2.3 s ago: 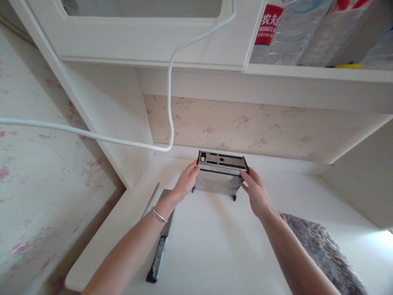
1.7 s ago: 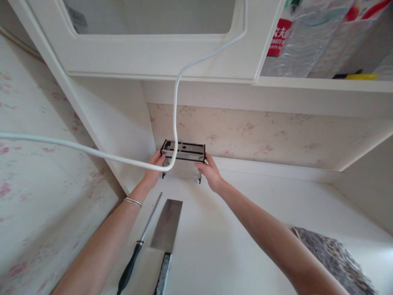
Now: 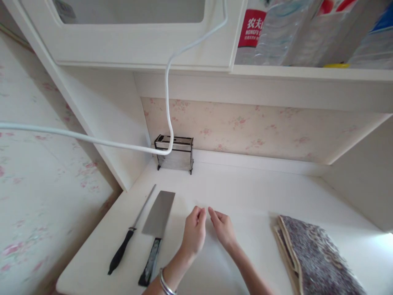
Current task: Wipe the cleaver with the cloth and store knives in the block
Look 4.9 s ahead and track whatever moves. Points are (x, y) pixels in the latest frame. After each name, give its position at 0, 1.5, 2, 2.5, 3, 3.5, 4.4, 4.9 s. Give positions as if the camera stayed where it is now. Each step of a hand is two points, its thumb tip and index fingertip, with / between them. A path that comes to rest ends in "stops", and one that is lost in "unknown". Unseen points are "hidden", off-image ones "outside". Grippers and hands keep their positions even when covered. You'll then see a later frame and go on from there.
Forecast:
gray-purple patterned cloth: (318, 258) (318, 258) (318, 258) (318, 258) (318, 258) (299, 252) (183, 231) (185, 226)
left hand: (205, 210)/(203, 222) (215, 217)/(211, 231) (214, 217)/(211, 231) (214, 217)/(211, 231) (217, 223)/(209, 235) (159, 248)/(155, 249) (134, 255)/(135, 244) (152, 256)/(154, 241)
right hand: (210, 209)/(214, 226) (212, 220)/(213, 235) (212, 221)/(213, 235) (212, 220)/(212, 235) (284, 269)/(288, 239) (278, 255)/(283, 237) (168, 259)/(171, 229) (170, 255)/(172, 225)

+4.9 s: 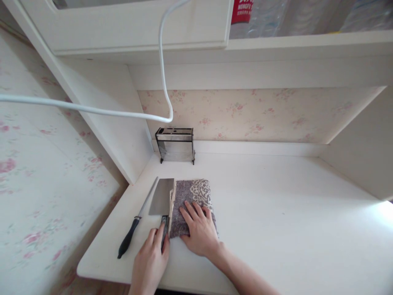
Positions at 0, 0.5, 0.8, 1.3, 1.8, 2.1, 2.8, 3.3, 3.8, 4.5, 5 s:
cleaver with dark handle: (161, 208) (159, 201) stops
left hand: (164, 237)/(164, 224) (159, 230)/(157, 217) (175, 223)/(171, 219) (225, 200)/(219, 208) (224, 200)/(217, 208) (223, 199)/(217, 207) (221, 196)/(214, 204) (219, 194)/(212, 203) stops
right hand: (181, 234)/(180, 209) (188, 225)/(187, 204) (217, 209)/(215, 211) (220, 207)/(220, 213) (219, 206)/(220, 212) (218, 205)/(219, 212) (216, 206)/(220, 215) stops

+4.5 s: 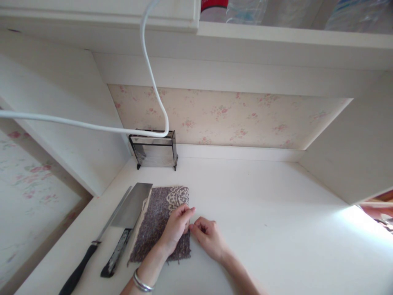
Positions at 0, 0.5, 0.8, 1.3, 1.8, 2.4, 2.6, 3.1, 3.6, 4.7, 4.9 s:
cleaver with dark handle: (129, 217) (129, 217) (129, 217) (129, 217) (129, 217) (129, 217) (129, 217) (129, 217) (127, 218) (201, 222) (207, 223)
gray-purple patterned cloth: (162, 223) (162, 223) (162, 223) (162, 223) (162, 223) (162, 223) (162, 223) (157, 223) (225, 232) (278, 241) (277, 240)
right hand: (192, 225)/(197, 234) (192, 226)/(196, 235) (192, 226)/(196, 235) (192, 226)/(195, 235) (192, 227)/(195, 236) (193, 225)/(196, 234) (194, 219)/(196, 229) (171, 224)/(177, 224) (238, 217)/(231, 203) (292, 236)/(291, 228) (293, 237)/(290, 231)

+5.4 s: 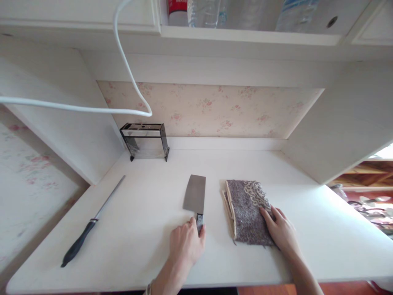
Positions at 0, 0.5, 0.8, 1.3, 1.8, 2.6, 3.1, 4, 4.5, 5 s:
metal knife block with black frame: (146, 142) (146, 142) (146, 142) (146, 142) (146, 142) (144, 139) (157, 140) (195, 143) (192, 141) (192, 141)
honing steel with black handle: (95, 220) (95, 220) (100, 218) (159, 217) (163, 218) stops
left hand: (203, 226)/(196, 229) (99, 224)/(84, 224) (99, 228)/(93, 233) (154, 225)/(153, 229) (163, 224)/(159, 229) unknown
right hand: (263, 209)/(264, 205) (263, 209)/(264, 205) (263, 211)/(262, 206) (263, 210)/(265, 206) (261, 203)/(267, 197) (154, 139)/(163, 132) (165, 137)/(168, 131) (207, 145)/(209, 138) (207, 152)/(212, 141) (251, 224)/(244, 204)

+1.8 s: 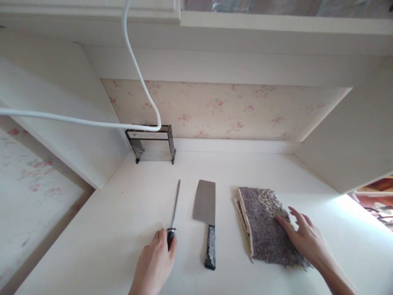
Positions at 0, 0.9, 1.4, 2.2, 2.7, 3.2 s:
metal knife block with black frame: (152, 143) (150, 142) (164, 143) (205, 148) (202, 145) (202, 145)
right hand: (280, 216)/(285, 208) (162, 144)/(171, 135) (174, 141)/(177, 134) (222, 152)/(222, 143) (220, 159)/(224, 145) (273, 244)/(262, 218)

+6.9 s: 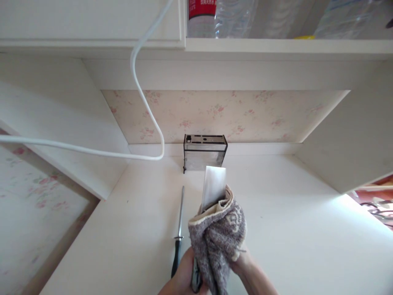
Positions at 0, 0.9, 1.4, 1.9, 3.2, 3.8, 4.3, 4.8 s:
cleaver with dark handle: (211, 201) (211, 224) (198, 222) (214, 200) (205, 201) (202, 216) (195, 206) (201, 212)
gray-purple patterned cloth: (219, 234) (236, 215) (223, 220) (210, 225) hidden (219, 215) (215, 238) (218, 220)
left hand: (198, 238)/(213, 257) (193, 238)/(204, 263) (184, 246)/(187, 260) (201, 253)/(208, 251) (191, 238)/(195, 253) (192, 250)/(198, 253) (185, 233)/(188, 250) (188, 245)/(196, 247)
right hand: (215, 233)/(213, 223) (230, 210)/(230, 197) unknown

